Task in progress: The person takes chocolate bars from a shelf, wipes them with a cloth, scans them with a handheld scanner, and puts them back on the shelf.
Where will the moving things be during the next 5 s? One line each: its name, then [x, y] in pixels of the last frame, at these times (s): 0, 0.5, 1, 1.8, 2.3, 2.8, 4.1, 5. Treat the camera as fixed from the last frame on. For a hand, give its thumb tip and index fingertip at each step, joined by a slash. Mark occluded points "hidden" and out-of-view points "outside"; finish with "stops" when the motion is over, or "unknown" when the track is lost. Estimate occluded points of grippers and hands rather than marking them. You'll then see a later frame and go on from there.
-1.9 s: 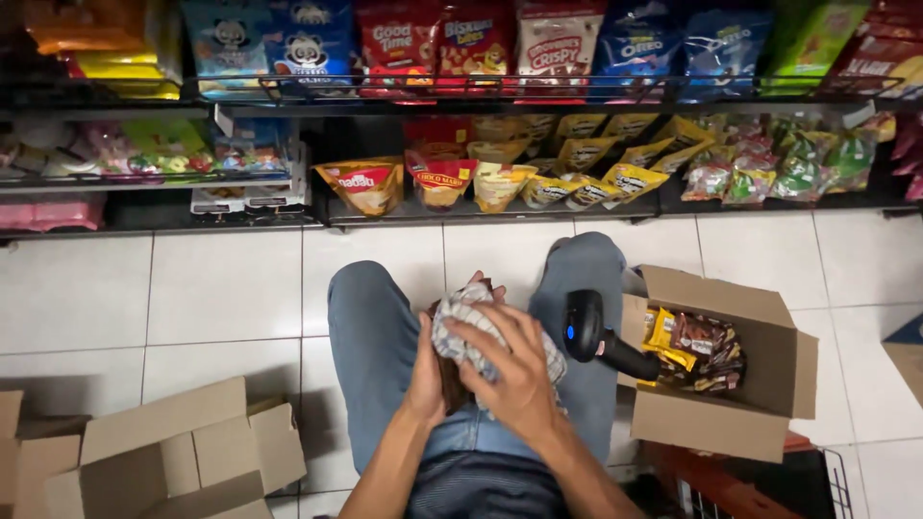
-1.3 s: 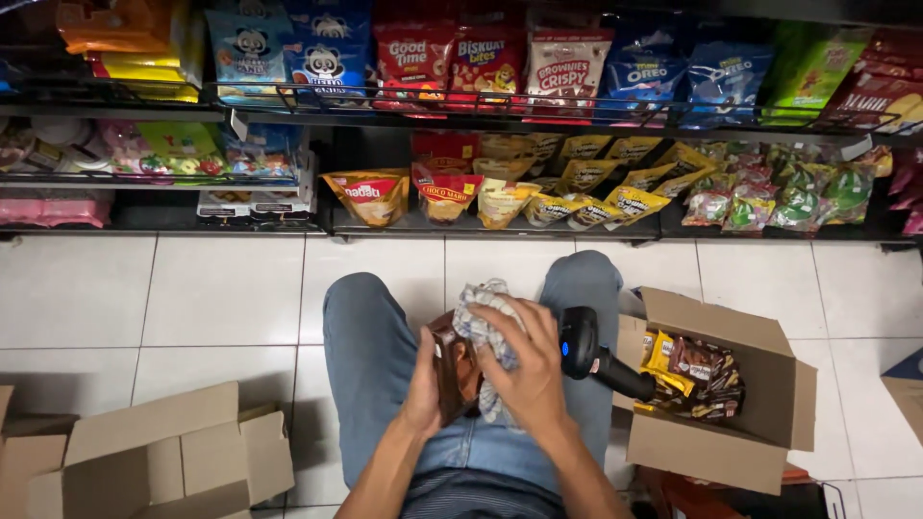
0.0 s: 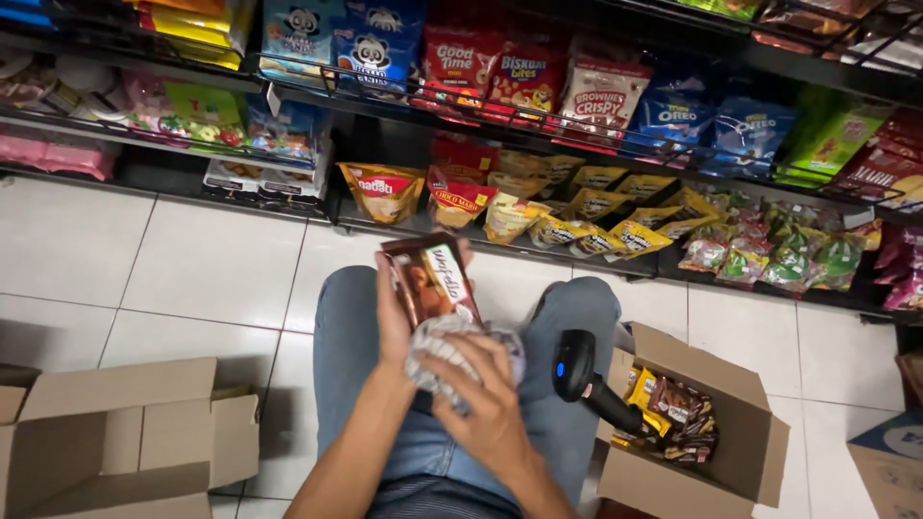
brown Wafello chocolate wafer pack: [431, 288] [454, 339] [420, 307] [454, 360] [458, 330] [443, 295] [415, 313] [453, 332]
white checked cloth: [450, 356] [480, 310] [524, 380] [476, 314] [465, 322] [457, 345] [468, 332] [477, 324]
left hand: [376, 253]/[440, 232] [435, 315]/[458, 297] [399, 276]/[413, 268] [466, 297]/[486, 270] [416, 272]/[496, 278] [388, 265]/[470, 255] [402, 291]/[419, 267] [426, 324]/[459, 339]
right hand: [445, 392]/[428, 355] [474, 325]/[471, 282] [529, 358]/[529, 321] [475, 343]/[474, 303] [455, 354]/[449, 317] [428, 385]/[415, 353] [464, 340]/[460, 301] [471, 326]/[464, 284]

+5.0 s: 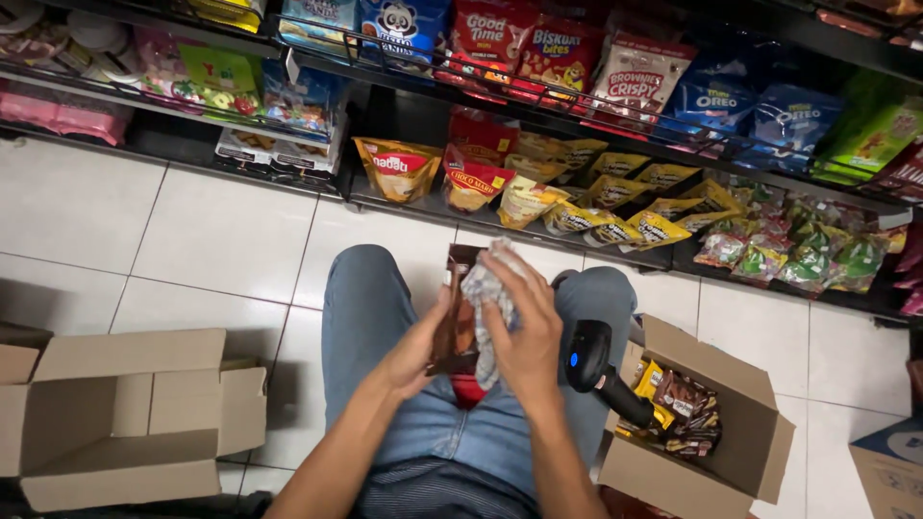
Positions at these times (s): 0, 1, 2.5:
brown Wafello chocolate wafer pack: [459, 314] [473, 270] [475, 225]
white checked cloth: [487, 306] [577, 434] [531, 431]
black handheld barcode scanner: [603, 373] [603, 373] [641, 325]
left hand: [433, 304]/[464, 322] [457, 244]/[493, 234] [456, 244]/[455, 222]
right hand: [481, 308]/[476, 264] [557, 459]/[557, 399] [536, 328]/[530, 315]

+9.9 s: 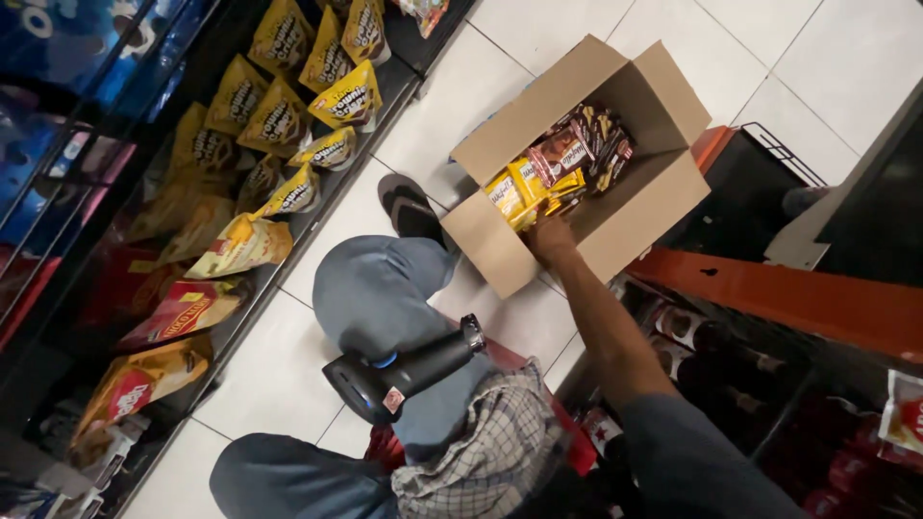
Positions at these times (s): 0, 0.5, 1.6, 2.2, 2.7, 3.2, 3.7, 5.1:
brown Wafello chocolate wafer pack: hidden [546, 238] outside outside outside outside outside outside
white checked cloth: [483, 450] [483, 450] [531, 436] [408, 461] [414, 440] [423, 475] [436, 424] [450, 431]
right hand: [538, 227]/[537, 223] [578, 275]/[579, 259] outside outside outside outside outside outside

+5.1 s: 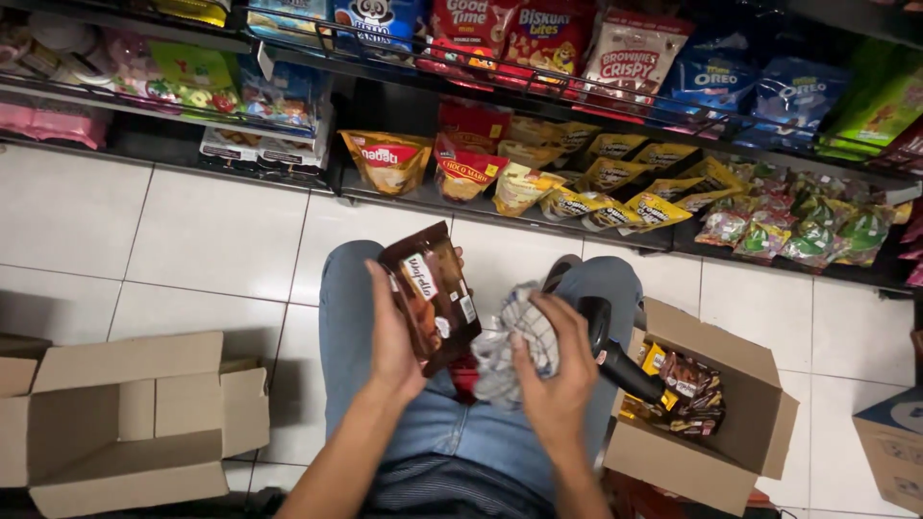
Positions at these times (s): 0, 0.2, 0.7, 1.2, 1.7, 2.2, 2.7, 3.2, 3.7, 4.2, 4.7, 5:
brown Wafello chocolate wafer pack: [431, 298] [457, 265] [441, 285] [426, 274] [450, 265] [434, 310] [449, 308] [418, 245] [424, 253] [413, 267] [443, 292] [465, 250]
white checked cloth: [516, 343] [445, 328] [493, 306] [500, 322] [476, 339] [494, 287] [507, 275] [475, 303] [462, 313] [472, 308] [498, 332] [449, 319]
left hand: [369, 263]/[451, 251] [399, 282]/[469, 272] [440, 274]/[444, 270] [415, 265]/[414, 266] [431, 259]/[449, 227] [418, 293]/[450, 290] [426, 290]/[457, 280] [370, 230]/[429, 223] [386, 244]/[435, 237] [419, 278]/[425, 259] [428, 271]/[438, 237] [425, 288]/[465, 272]
right hand: [502, 346]/[518, 304] [435, 345]/[454, 289] [485, 280]/[502, 247] [482, 304]/[496, 292] [456, 366]/[452, 329] [481, 300]/[493, 259] [482, 275]/[497, 235] [447, 333]/[432, 297] [463, 314]/[465, 268] [459, 264]/[469, 229] [500, 312]/[501, 282] [438, 332]/[441, 277]

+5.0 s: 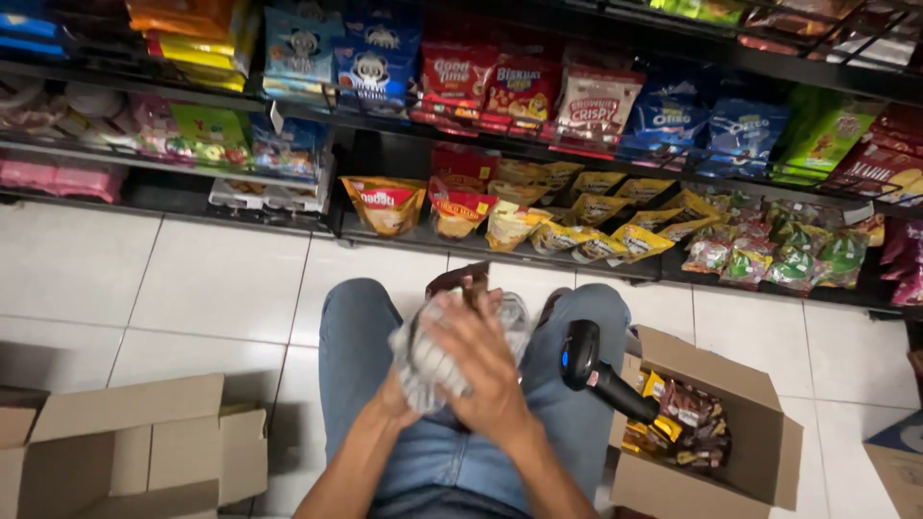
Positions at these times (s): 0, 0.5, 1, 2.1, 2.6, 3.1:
brown Wafello chocolate wafer pack: [457, 288] [433, 289] [467, 276] [441, 294] [441, 275] [450, 269]
white checked cloth: [440, 350] [444, 377] [594, 440] [542, 460] stops
black handheld barcode scanner: [600, 372] [600, 372] [600, 372] [541, 372] [544, 365] [555, 350]
left hand: [420, 326]/[458, 310] [398, 283]/[450, 260] [445, 282]/[444, 260] [405, 259]/[472, 246] [418, 269]/[422, 234] [448, 273]/[440, 234]
right hand: [432, 366]/[433, 312] [450, 395]/[446, 342] [582, 441]/[594, 407] [534, 403]/[555, 360] [523, 381]/[518, 365] [539, 371]/[536, 362]

